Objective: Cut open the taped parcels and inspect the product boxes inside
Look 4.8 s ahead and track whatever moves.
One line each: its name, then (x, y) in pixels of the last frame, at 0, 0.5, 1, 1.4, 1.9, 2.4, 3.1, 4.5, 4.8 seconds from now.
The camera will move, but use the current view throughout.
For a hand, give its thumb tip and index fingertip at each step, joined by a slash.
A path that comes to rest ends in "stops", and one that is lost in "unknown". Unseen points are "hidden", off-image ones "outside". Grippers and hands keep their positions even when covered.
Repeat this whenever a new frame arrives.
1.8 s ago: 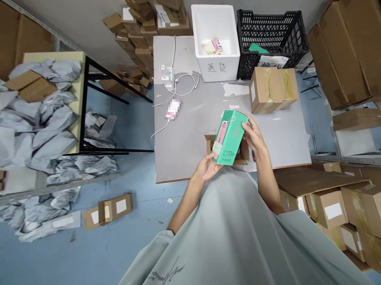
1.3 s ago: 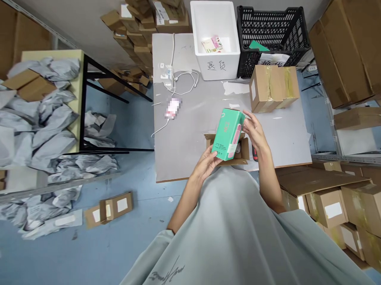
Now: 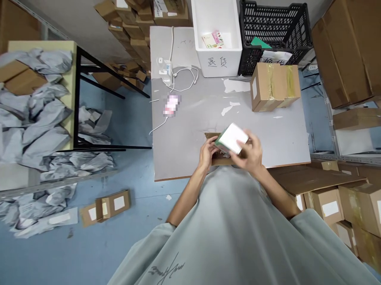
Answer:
green product box: (232, 140) (223, 139) (226, 141) (224, 131) (226, 139) (239, 138) (247, 110) (249, 20) (249, 20)
open cardboard box with paper filling: (223, 154) (223, 154) (223, 154) (223, 154) (223, 154) (223, 154) (223, 154) (223, 152) (224, 146)
right hand: (230, 151)/(233, 142) (229, 135)/(224, 146) (231, 139)/(225, 147) (240, 123)/(241, 122) (239, 119)/(234, 114) (257, 116)/(249, 112) (262, 116)/(258, 110) (246, 147)/(242, 149) (239, 151)/(238, 148)

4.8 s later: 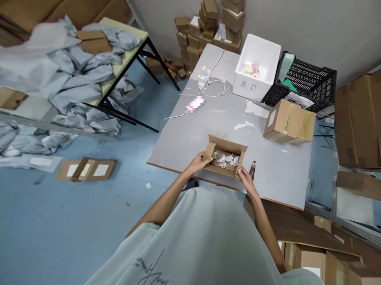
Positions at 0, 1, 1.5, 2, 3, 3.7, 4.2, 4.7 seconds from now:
open cardboard box with paper filling: (225, 158) (26, 172) stops
small taped cardboard parcel: (305, 127) (305, 127) (305, 127) (305, 127) (305, 131) (238, 157) (146, 152) (187, 159)
left hand: (215, 158)/(208, 152) outside (151, 171)/(158, 161) (224, 161)/(230, 156) (271, 150)/(269, 148) (217, 144)/(217, 140) (128, 163)/(126, 156) (171, 161)/(169, 158)
right hand: (238, 168)/(237, 165) outside (156, 174)/(168, 172) (251, 164)/(250, 163) (291, 139)/(305, 140) (234, 179)/(249, 167) (175, 167)/(168, 147) (205, 178)/(205, 156)

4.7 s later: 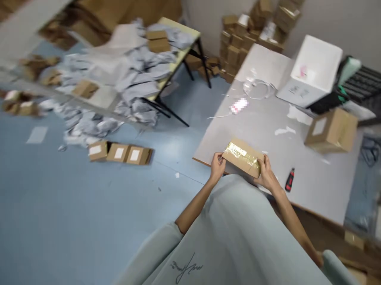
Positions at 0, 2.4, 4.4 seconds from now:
small taped cardboard parcel: (243, 158) (264, 164) (269, 160)
left hand: (226, 158)/(224, 155) (247, 168)/(247, 157) (252, 152)/(250, 154)
right hand: (254, 178)/(256, 157) (271, 177)/(274, 168) (284, 167)/(280, 166)

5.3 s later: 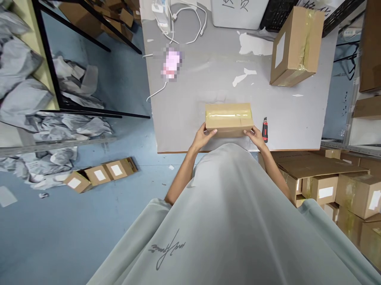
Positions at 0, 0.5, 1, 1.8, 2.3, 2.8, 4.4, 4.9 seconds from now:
small taped cardboard parcel: (229, 120) (226, 120) (233, 119) (228, 120) (245, 119) (230, 126) (231, 122) (231, 122)
left hand: (217, 131)/(212, 122) (207, 123)/(208, 123) unknown
right hand: (243, 130)/(244, 123) (243, 124)/(245, 119) (244, 125)/(249, 120) (238, 128)/(238, 118) (261, 125)/(263, 117) (245, 131)/(244, 126) unknown

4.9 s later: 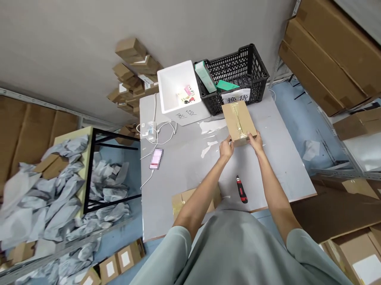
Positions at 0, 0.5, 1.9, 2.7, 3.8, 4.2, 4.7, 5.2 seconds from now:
larger taped cardboard parcel: (239, 123) (253, 118) (251, 114) stops
red and black utility knife: (242, 190) (242, 190) (194, 207) (195, 203) (234, 190) (241, 185) (222, 207) (221, 203)
left hand: (233, 141)/(234, 135) (246, 148)/(243, 139) (187, 217)/(185, 198) (184, 219)/(185, 197) (187, 214)/(186, 195) (184, 215)/(184, 195) (185, 210)/(183, 194) (189, 215)/(184, 195)
right hand: (248, 131)/(251, 129) (261, 134)/(264, 132) (183, 216)/(190, 208) (183, 211)/(189, 207) (227, 198)/(224, 192) (234, 191)/(236, 190) (208, 205)/(218, 207) (206, 209)/(216, 201)

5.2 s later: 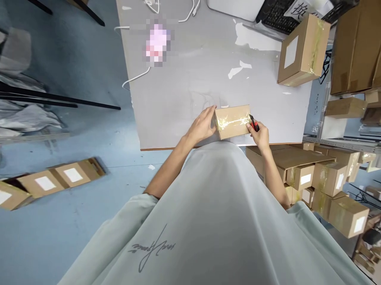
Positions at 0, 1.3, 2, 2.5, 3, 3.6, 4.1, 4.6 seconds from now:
red and black utility knife: (254, 123) (225, 129) (219, 128) (218, 128) (230, 136) (252, 126) (249, 123) (250, 120)
left hand: (217, 127)/(217, 105) (215, 112)/(217, 110) (217, 114)/(218, 112) (215, 114)/(217, 113) (214, 113)/(216, 110) (248, 123)/(248, 118) (246, 124)/(246, 119) (244, 124)/(245, 120)
right hand: (246, 123)/(248, 122) (223, 133)/(222, 129) (218, 131)/(220, 127) (219, 132)/(217, 133) (229, 139)/(230, 136) (252, 127)/(250, 123) (250, 125)/(249, 122) (252, 125)/(248, 126)

